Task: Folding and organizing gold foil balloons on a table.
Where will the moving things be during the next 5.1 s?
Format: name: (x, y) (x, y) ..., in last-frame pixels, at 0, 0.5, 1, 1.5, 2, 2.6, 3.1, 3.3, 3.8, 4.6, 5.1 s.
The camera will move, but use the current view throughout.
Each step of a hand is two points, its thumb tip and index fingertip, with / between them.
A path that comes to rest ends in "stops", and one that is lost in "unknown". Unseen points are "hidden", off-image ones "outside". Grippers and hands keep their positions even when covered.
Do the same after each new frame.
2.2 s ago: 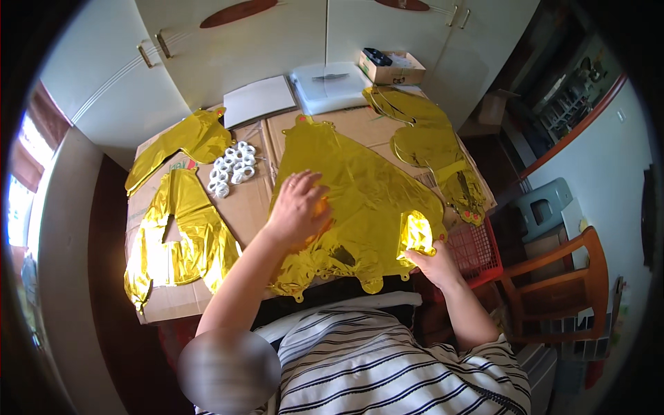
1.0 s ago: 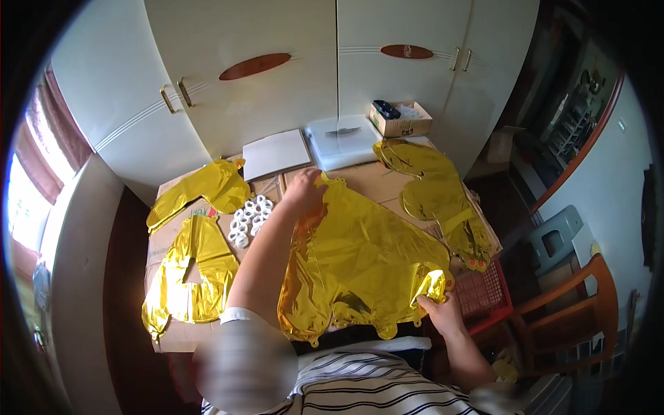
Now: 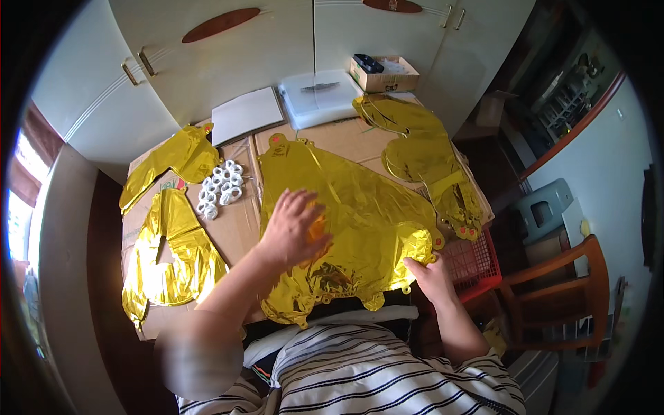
large gold foil letter balloon: (337, 228) (317, 228) (313, 229) (319, 235) (322, 232) (316, 232) (315, 233) (324, 233) (331, 233) (315, 233) (315, 233)
left hand: (325, 233)/(320, 202) (331, 261)/(330, 230) (322, 258)/(329, 227) (323, 255)/(327, 229) (319, 256)/(328, 229) (321, 249)/(327, 229) (323, 257)/(328, 227) (330, 260)/(328, 228) unknown
right hand: (406, 259)/(407, 258) (375, 279)/(371, 263) (338, 297)/(340, 269) (399, 275)/(389, 257) (384, 300)/(389, 270) (362, 304)/(359, 280) (377, 287)/(383, 262) (394, 263)/(399, 261) (388, 272)/(391, 267) (372, 289)/(366, 278) (377, 291)/(363, 281)

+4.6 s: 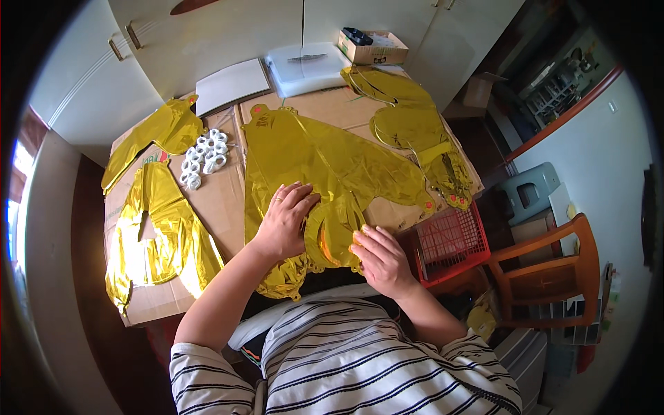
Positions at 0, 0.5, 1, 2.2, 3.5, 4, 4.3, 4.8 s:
left hand: (311, 227)/(317, 195) (302, 224)/(317, 195) (322, 218)/(313, 193) (340, 237)/(337, 208) (344, 224)/(353, 201) stops
right hand: (363, 258)/(357, 246) (368, 260)/(354, 250) (365, 261)/(353, 249) (355, 228)/(352, 206) (369, 241)/(363, 221) (372, 270)/(368, 235) (379, 262)/(370, 238) (378, 256)/(372, 245)

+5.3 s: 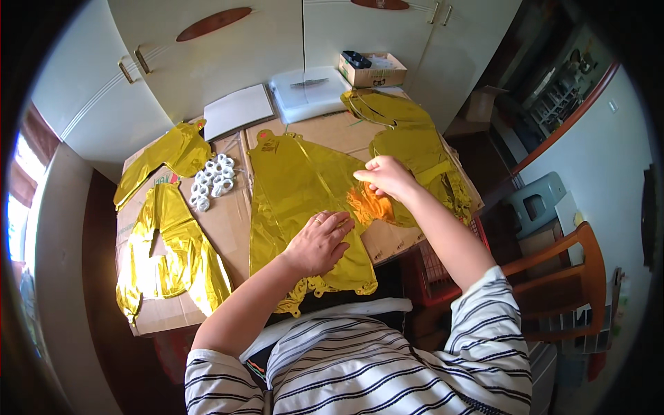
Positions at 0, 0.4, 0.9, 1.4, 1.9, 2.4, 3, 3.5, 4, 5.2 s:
left hand: (346, 245)/(351, 221) (349, 245)/(353, 222) (350, 246)/(353, 225) (350, 247)/(350, 226) (342, 236)/(344, 222) (313, 191)/(317, 180) (312, 194)/(320, 180) (315, 183)/(314, 167) (318, 180)/(312, 160) (330, 203)/(332, 194)
right hand: (356, 178)/(366, 178) (345, 179)/(357, 175) (338, 175)/(332, 164) (329, 195)/(320, 181) (330, 199)/(318, 183) (330, 196)/(322, 183) (342, 208)/(341, 199) (343, 209)/(339, 197) (347, 207)/(337, 196) (356, 240)/(353, 220)

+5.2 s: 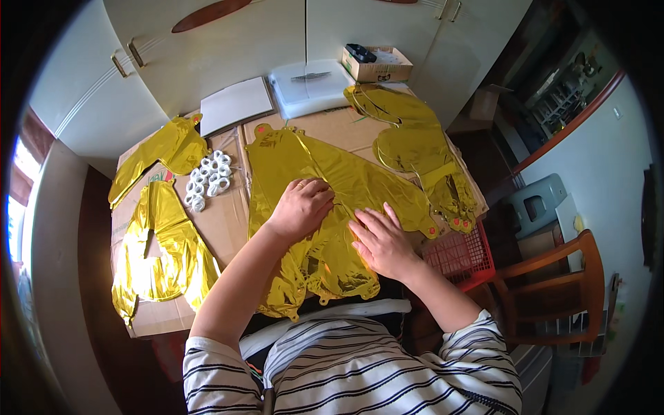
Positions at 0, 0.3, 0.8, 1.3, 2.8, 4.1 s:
left hand: (330, 204)/(332, 194) (328, 206)/(330, 196) (348, 214)/(330, 199) (345, 215)/(331, 194) stops
right hand: (356, 244)/(353, 222) (355, 245)/(352, 222) (354, 246)/(350, 223) (365, 270)/(361, 242) (375, 269)/(366, 260) (347, 216)/(340, 201)

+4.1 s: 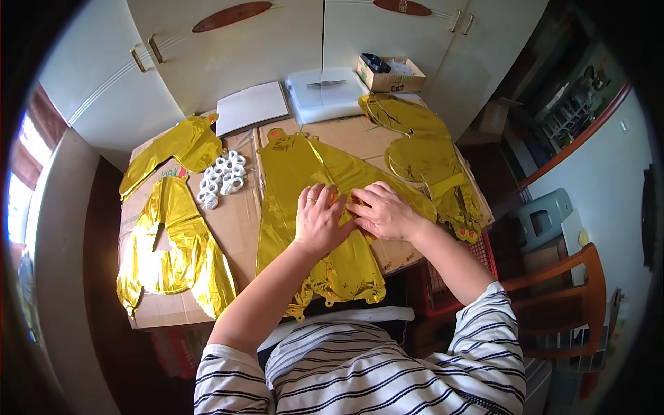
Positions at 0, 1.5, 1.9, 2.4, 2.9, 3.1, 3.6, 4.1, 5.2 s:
large gold foil letter balloon: (314, 218) (311, 218) (316, 219) (317, 222) (310, 221) (310, 219) (312, 220) (303, 225) (301, 230)
left hand: (352, 218)/(344, 194) (356, 219)/(343, 198) (356, 220)/(343, 199) (357, 219)/(343, 199) (357, 217)/(341, 199) (353, 205)/(339, 199) (304, 199)/(299, 192) (293, 327)/(285, 304) (259, 313)/(263, 305)
right hand: (357, 221)/(350, 206) (354, 192)/(347, 180) (368, 256)/(365, 234) (392, 300)/(382, 277) (376, 286)/(363, 276) (377, 286)/(364, 276) (376, 281)/(363, 273) (382, 276)/(371, 270) (370, 205)/(365, 190)

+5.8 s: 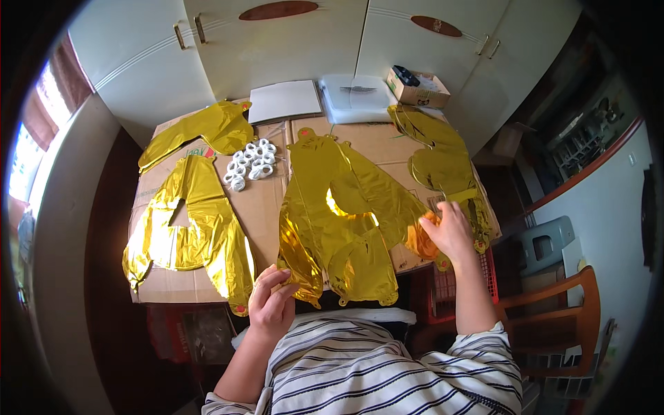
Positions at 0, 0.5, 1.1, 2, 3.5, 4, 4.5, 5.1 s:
large gold foil letter balloon: (332, 220) (343, 221) (340, 221) (345, 219) (344, 217) stops
left hand: (286, 290)/(295, 284) (342, 280)/(353, 277) (358, 280)/(372, 269) (323, 235)/(319, 210) unknown
right hand: (424, 220)/(442, 206) (435, 232)/(450, 228) (362, 246)/(358, 220) (375, 223)/(375, 214) (348, 169)/(358, 165) (344, 169)/(356, 165) (357, 165)/(366, 163) (355, 165)/(365, 163)

